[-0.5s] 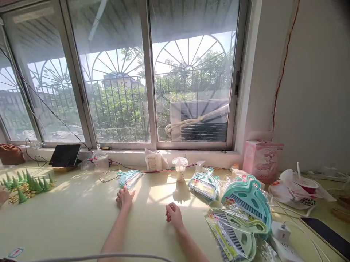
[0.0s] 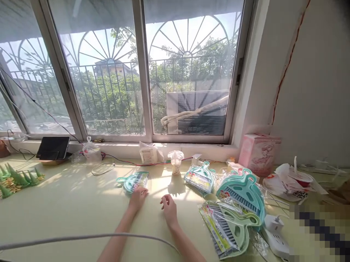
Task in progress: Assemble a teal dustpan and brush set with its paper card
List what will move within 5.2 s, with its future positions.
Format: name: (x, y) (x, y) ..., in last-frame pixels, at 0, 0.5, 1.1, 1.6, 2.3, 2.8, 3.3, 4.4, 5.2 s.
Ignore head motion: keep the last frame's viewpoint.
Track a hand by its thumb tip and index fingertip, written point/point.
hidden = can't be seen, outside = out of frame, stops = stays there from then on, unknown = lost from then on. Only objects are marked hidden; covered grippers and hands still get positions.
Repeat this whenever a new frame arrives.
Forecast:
teal dustpan: (134, 182) (159, 199) (162, 195) (168, 191) (174, 187) (167, 188) (161, 185) (136, 176) (147, 202)
small teal brush: (135, 182) (160, 199) (163, 195) (169, 191) (175, 187) (167, 189) (162, 186) (174, 191) (178, 201)
printed paper card: (141, 181) (165, 203) (167, 196) (173, 192) (179, 189) (172, 191) (174, 194) (172, 203) (172, 203)
left hand: (146, 190)/(148, 191) (149, 190)/(145, 185) (150, 184)/(147, 184) (156, 191)/(156, 185) (123, 190)/(120, 189) (161, 187)/(158, 181) (154, 189)/(153, 180) (125, 186)/(123, 179) (142, 191)/(142, 192)
right hand: (163, 196)/(162, 200) (173, 195)/(173, 202) (172, 190)/(172, 191) (175, 190)/(179, 185) (181, 187)/(185, 184) (175, 189)/(176, 187) (173, 191)/(175, 180) (174, 188)/(176, 182) (183, 189)/(186, 194)

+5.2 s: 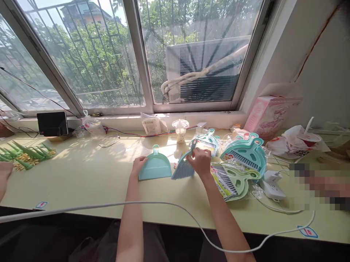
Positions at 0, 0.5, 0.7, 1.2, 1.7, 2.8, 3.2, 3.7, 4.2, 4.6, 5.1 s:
teal dustpan: (155, 167) (157, 167) (157, 167) (158, 169) (158, 163) (172, 170) (173, 171) (156, 151) (161, 153) (162, 154) (165, 152)
small teal brush: (184, 164) (190, 176) (191, 174) (188, 175) (172, 172) (172, 170) (173, 171) (158, 151) (162, 154) (163, 155) (166, 153)
printed paper card: (176, 166) (176, 166) (176, 166) (176, 166) hidden hidden hidden (179, 161) (183, 167) (185, 168) (183, 149)
left hand: (149, 158)/(149, 159) (150, 158)/(151, 158) (149, 157)/(152, 158) (153, 161)/(150, 161) (156, 155)/(160, 154) (170, 161)/(171, 162) (169, 166)/(172, 163) (154, 154)/(153, 152) (158, 155)/(155, 153) (160, 156)/(157, 153) (165, 158)/(159, 150)
right hand: (189, 154)/(192, 158) (189, 167)/(190, 167) (191, 164)/(186, 163) (194, 165)/(192, 164) (176, 159)/(176, 158) (176, 161)/(176, 160) (185, 152)/(179, 159) (180, 165)/(178, 157) (185, 170)/(180, 170) (185, 169)/(183, 163) (180, 154)/(181, 153)

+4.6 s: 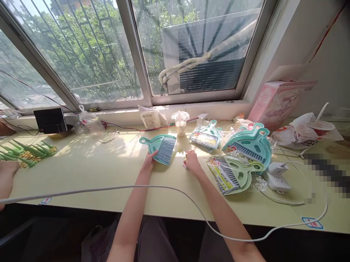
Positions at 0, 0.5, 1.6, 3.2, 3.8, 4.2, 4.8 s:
teal dustpan: (161, 148) (164, 146) (170, 149) (172, 151) (176, 150) (175, 153) (173, 153)
small teal brush: (163, 148) (166, 147) (170, 149) (172, 151) (176, 150) (175, 153) (173, 153)
printed paper card: (186, 161) (183, 143) (176, 153) (177, 152) (181, 150) (180, 153) (178, 153)
clear plastic bag: hidden hidden hidden hidden (149, 145) (148, 145) (153, 138)
left hand: (159, 150)/(157, 147) (164, 152)/(159, 144) (170, 157)/(165, 145) unknown
right hand: (185, 162)/(184, 156) (180, 148)/(181, 146) (176, 152)/(182, 145) (176, 152)/(178, 151) stops

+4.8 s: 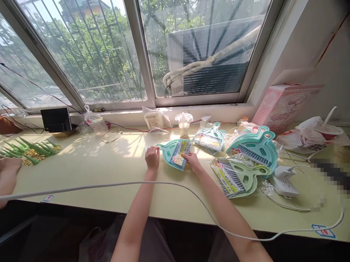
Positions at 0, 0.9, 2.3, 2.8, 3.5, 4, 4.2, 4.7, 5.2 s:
teal dustpan: (176, 154) (184, 147) (180, 146) (178, 149) (177, 149) (188, 142) (190, 142) (190, 142) (194, 141)
small teal brush: (176, 154) (184, 147) (181, 146) (178, 149) (178, 148) (188, 142) (190, 142) (190, 142) (194, 141)
printed paper card: (181, 154) (187, 151) (185, 151) (183, 153) (184, 150) (193, 147) (194, 146) stops
clear plastic bag: (156, 138) (182, 151) (180, 147) (177, 149) (177, 149) (189, 144) (191, 144) (190, 143) (194, 143)
left hand: (158, 148)/(160, 148) (174, 146)/(177, 145) (178, 149)/(176, 147) (178, 152)/(183, 147) (181, 155)/(186, 151) (184, 158)/(190, 156) (186, 159)/(192, 157) (181, 155)/(186, 151) (187, 156)/(187, 149)
right hand: (180, 153)/(181, 151) (186, 149)/(188, 148) (184, 151)/(185, 148) (181, 153)/(182, 150) (181, 153)/(182, 151) (191, 147)/(192, 146) (192, 147)/(193, 146) (191, 147)/(192, 147) (195, 147)/(195, 147)

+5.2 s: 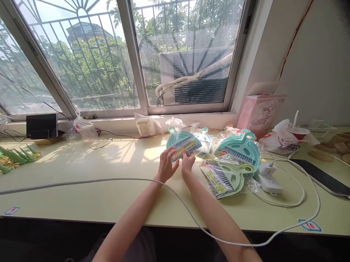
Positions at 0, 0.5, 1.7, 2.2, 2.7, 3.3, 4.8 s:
teal dustpan: (182, 143) (176, 144) (177, 146) (177, 147) (173, 146) (160, 150) (172, 147)
small teal brush: (182, 143) (177, 144) (177, 146) (177, 147) (173, 146) (160, 150) (172, 147)
printed paper card: (185, 148) (180, 150) (179, 151) (178, 153) (176, 151) (160, 155) (172, 153)
clear plastic bag: (183, 145) (177, 146) (178, 147) (177, 149) (173, 147) (160, 151) (171, 149)
left hand: (175, 158)/(175, 150) (174, 152)/(173, 150) (176, 155)/(171, 151) (176, 156)/(170, 152) (173, 155)/(170, 151) (157, 156)/(157, 154) (166, 166)/(157, 143)
right hand: (183, 149)/(184, 150) (179, 149)/(181, 148) (179, 153)/(181, 153) (179, 154)/(180, 153) (177, 152)/(176, 154) (176, 154)/(172, 154) (181, 151)/(184, 148)

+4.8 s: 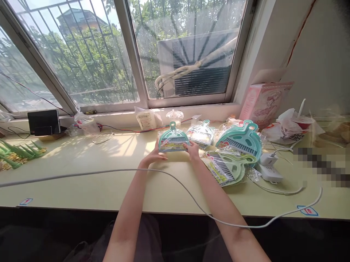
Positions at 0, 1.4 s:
teal dustpan: (173, 140) (167, 135)
small teal brush: (173, 140) (167, 136)
left hand: (168, 158)/(158, 136) (160, 141)/(159, 140)

